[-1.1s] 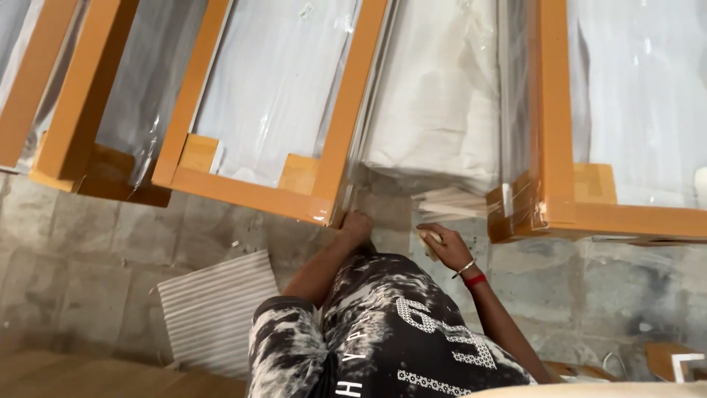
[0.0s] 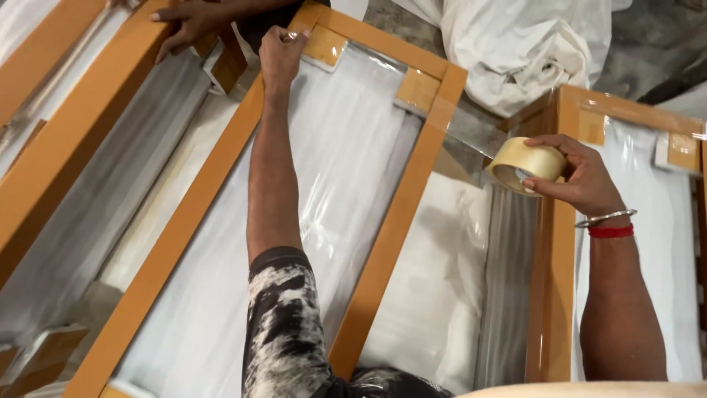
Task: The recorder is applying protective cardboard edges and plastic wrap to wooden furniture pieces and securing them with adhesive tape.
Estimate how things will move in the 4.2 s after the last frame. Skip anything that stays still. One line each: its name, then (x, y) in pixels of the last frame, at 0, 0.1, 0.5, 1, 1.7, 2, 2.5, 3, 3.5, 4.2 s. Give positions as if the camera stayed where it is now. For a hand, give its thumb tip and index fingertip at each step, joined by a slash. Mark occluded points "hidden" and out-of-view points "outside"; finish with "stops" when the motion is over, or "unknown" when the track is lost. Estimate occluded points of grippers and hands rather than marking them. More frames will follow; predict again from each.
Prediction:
roll of clear adhesive tape: (527, 166) (518, 144) (507, 39) (484, 26) (474, 51) (501, 88) (476, 115) (472, 126) (473, 141) (470, 143)
left hand: (305, 34)/(293, 43) (312, 29)/(296, 36) (295, 27)/(284, 32) (294, 30)/(253, 32) (319, 4)/(305, 23) (310, 10)/(292, 32) (330, 2)/(311, 18) (477, 65)/(463, 54) (478, 117)/(478, 116) (465, 122)/(465, 121)
right hand: (525, 187)/(527, 149) (519, 159)/(518, 122) (509, 46)/(508, 15) (486, 32)/(483, 4) (489, 32)/(477, 29) (500, 51)/(498, 66) (483, 84)/(479, 97) (483, 90)/(479, 101) (474, 135)/(477, 115) (465, 134)/(467, 140)

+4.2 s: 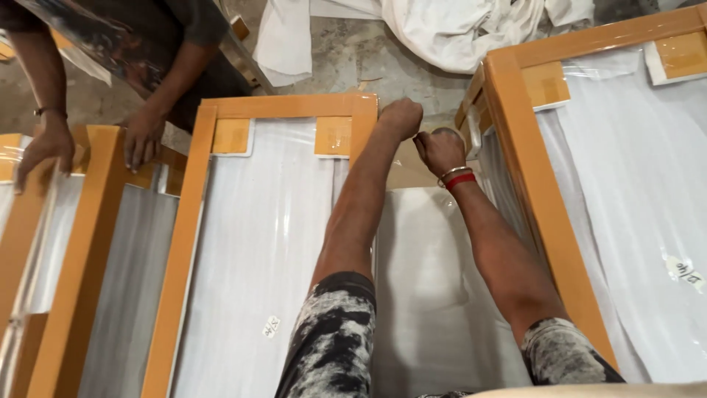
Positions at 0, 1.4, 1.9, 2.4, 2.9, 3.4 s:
roll of clear adhesive tape: (426, 144) (415, 222) (436, 233) (449, 238) (417, 237) outside
left hand: (413, 123)/(413, 120) (384, 128)/(378, 116) (351, 146)/(361, 107) (404, 165)/(392, 146) (433, 236)/(417, 221) outside
right hand: (416, 138)/(423, 141) (413, 201)/(410, 200) (436, 213)/(430, 213) (451, 222)/(450, 214) (423, 254)/(425, 213) outside

